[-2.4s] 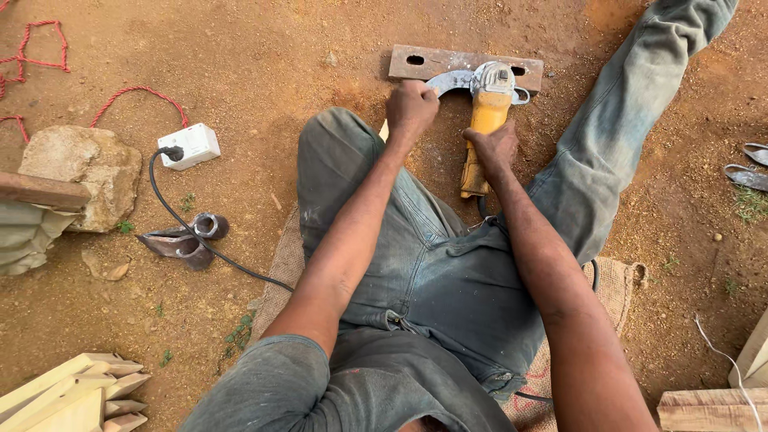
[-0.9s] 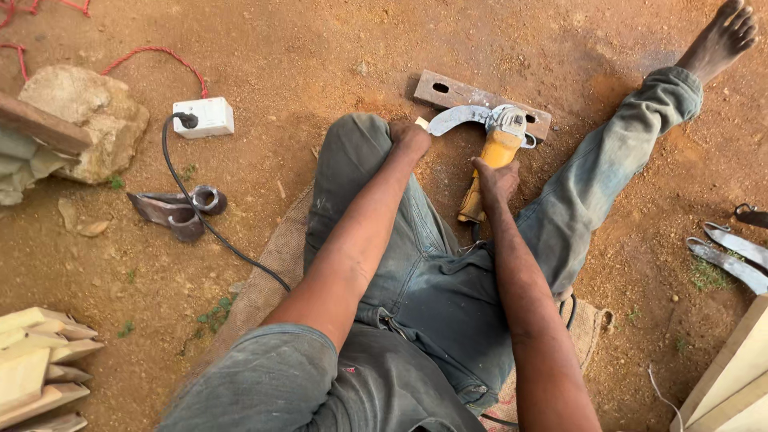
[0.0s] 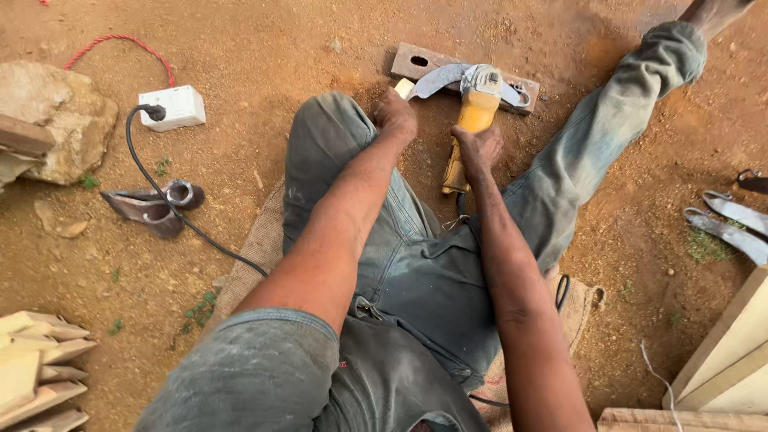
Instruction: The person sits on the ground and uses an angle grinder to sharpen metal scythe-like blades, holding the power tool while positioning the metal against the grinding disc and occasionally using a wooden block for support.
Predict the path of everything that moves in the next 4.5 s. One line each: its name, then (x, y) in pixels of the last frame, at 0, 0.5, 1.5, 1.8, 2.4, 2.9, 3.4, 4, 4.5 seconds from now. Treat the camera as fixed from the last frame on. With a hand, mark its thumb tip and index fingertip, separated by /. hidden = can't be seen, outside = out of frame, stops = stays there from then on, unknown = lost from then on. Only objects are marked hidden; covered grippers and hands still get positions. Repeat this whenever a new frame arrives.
yellow angle grinder: (473, 122) (476, 133) (480, 137) (472, 130) (471, 118) (470, 111) (472, 147) (470, 151) (468, 152)
curved blade with pale wooden handle: (428, 83) (432, 92) (422, 97) (420, 86) (433, 103) stops
left hand: (395, 97)/(393, 96) (396, 112)/(393, 109) (382, 117)/(378, 111) (384, 112)/(376, 109) (416, 124)/(409, 122) (476, 145)/(456, 143) (482, 170)/(469, 169) (479, 164)/(458, 179) (468, 147)/(458, 147)
right hand: (456, 126)/(479, 124) (456, 146)/(481, 145) (459, 151)/(474, 151) (452, 136)/(476, 134) (452, 126)/(478, 121) (451, 127)/(473, 127) (449, 153)/(479, 156) stops

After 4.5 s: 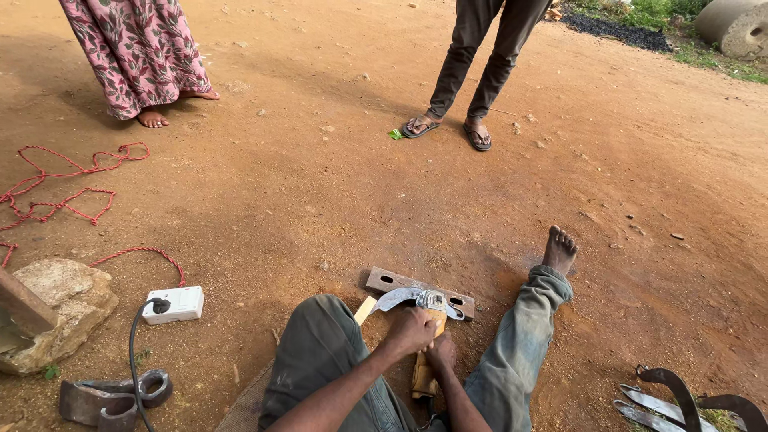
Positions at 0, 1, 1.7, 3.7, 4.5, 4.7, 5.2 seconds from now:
yellow angle grinder: (431, 334) (442, 308) (438, 336) (441, 320) (438, 307) (436, 305) (452, 298)
left hand: (430, 328)/(422, 328) (308, 224)/(299, 229) (289, 183)/(283, 194) unknown
right hand: (417, 333)/(435, 336) (426, 314)/(456, 314) (424, 337)/(454, 338) (424, 325)/(451, 327) (425, 307)/(430, 311) (423, 301)/(429, 304) (447, 288)/(442, 291)

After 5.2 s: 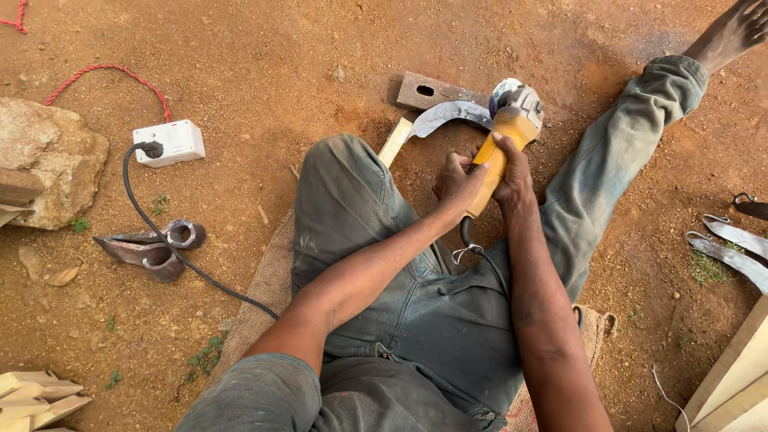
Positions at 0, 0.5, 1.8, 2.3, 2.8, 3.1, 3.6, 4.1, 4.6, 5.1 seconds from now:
yellow angle grinder: (502, 146) (567, 155) (535, 162) (504, 171) (503, 168) (502, 162) (500, 160) (507, 161) (513, 166) (507, 159)
left hand: (485, 164)/(463, 164) (552, 229)/(517, 199) (489, 205)/(486, 220) (491, 175)/(495, 198) (496, 181)/(495, 211) (489, 176)/(488, 201) (486, 174)/(484, 202) (494, 172)/(490, 204) stops
right hand: (498, 135)/(489, 136) (600, 162)/(559, 147) (518, 151)/(529, 144) (488, 163)/(493, 164) (488, 158)/(489, 162) (487, 157)/(492, 162) (484, 153)/(488, 156) (491, 153)/(496, 159) stops

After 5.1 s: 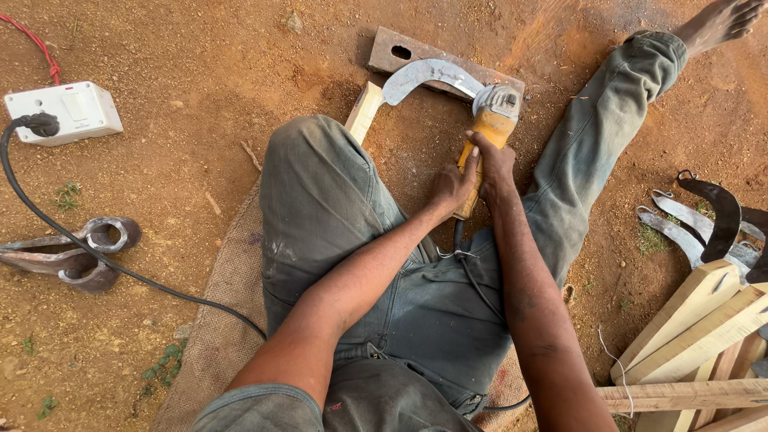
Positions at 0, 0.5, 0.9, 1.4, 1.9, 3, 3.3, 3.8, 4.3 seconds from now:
yellow angle grinder: (486, 142) (487, 145) (485, 147) (473, 139) (463, 126) (454, 127) (459, 128) (438, 128) (446, 129)
left hand: (475, 156)/(467, 189) (470, 157)/(462, 187) (470, 155)/(464, 183) (463, 153)/(460, 183) (459, 147)/(467, 178) (451, 148)/(458, 172) (452, 149)/(458, 173) (446, 151)/(451, 171) (451, 151)/(448, 167)
right hand: (473, 137)/(477, 140) (473, 137)/(476, 139) (473, 137)/(476, 140) (458, 134)/(463, 133) (448, 128)/(456, 121) (433, 134)/(444, 122) (438, 134)/(445, 120) (424, 143)/(431, 127) (429, 139)/(434, 126)

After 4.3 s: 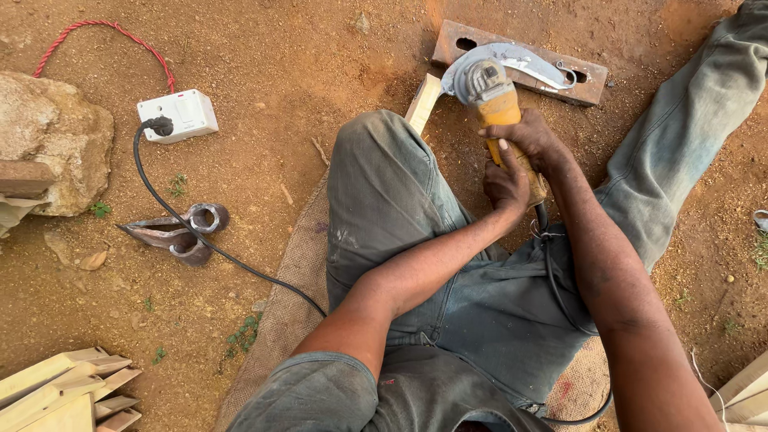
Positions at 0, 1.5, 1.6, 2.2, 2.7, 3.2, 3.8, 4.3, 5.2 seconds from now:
yellow angle grinder: (504, 125) (517, 120) (528, 125) (540, 143) (594, 180) (652, 215) (670, 213) (653, 211) (525, 94)
curved blade with pale wooden handle: (454, 76) (454, 76) (454, 76) (454, 76) (454, 76) (445, 108) (410, 106) (458, 155) (439, 125)
left hand: (509, 147)/(507, 164) (505, 137)/(501, 167) (515, 142)/(512, 169) (530, 153)/(521, 181) (388, 114)/(391, 124) (359, 210)/(361, 212) (384, 180)/(405, 183) (348, 146)/(349, 147) (511, 95)/(514, 107)
right hand: (485, 135)/(491, 122) (500, 117)/(504, 118) (513, 118)/(516, 120) (529, 135)/(531, 139) (594, 168)/(588, 157) (666, 208)/(643, 186) (678, 210)/(662, 181) (668, 203)/(642, 181) (512, 88)/(514, 80)

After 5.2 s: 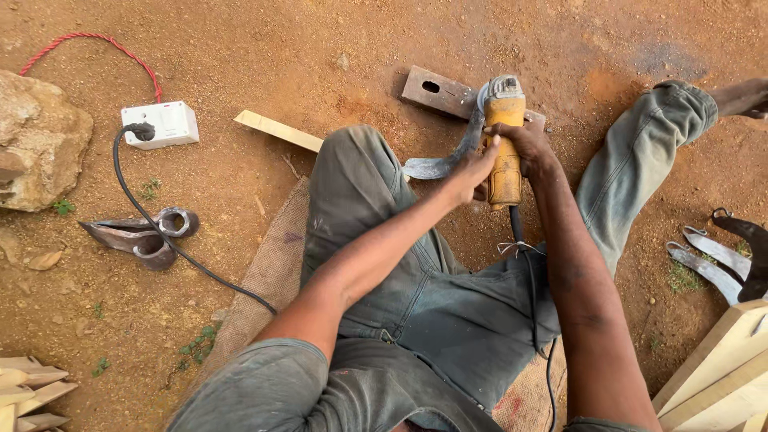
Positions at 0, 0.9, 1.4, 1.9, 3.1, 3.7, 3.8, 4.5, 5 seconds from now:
yellow angle grinder: (504, 137) (500, 132) (496, 138) (500, 155) (487, 174) (476, 180) (468, 177) (477, 180) (483, 178)
left hand: (493, 135)/(495, 148) (496, 145)/(499, 165) (495, 148)/(503, 164) (497, 166)/(502, 186) (482, 189)/(488, 217) (474, 189)/(483, 220) (465, 188)/(476, 215) (471, 188)/(480, 213) (475, 188)/(484, 218)
right hand: (493, 130)/(495, 125) (486, 127)/(489, 125) (483, 135)/(487, 129) (486, 152)/(491, 147) (471, 177)/(476, 171) (462, 179)/(469, 176) (455, 182)/(465, 181) (457, 178)/(463, 173) (466, 176)/(468, 174)

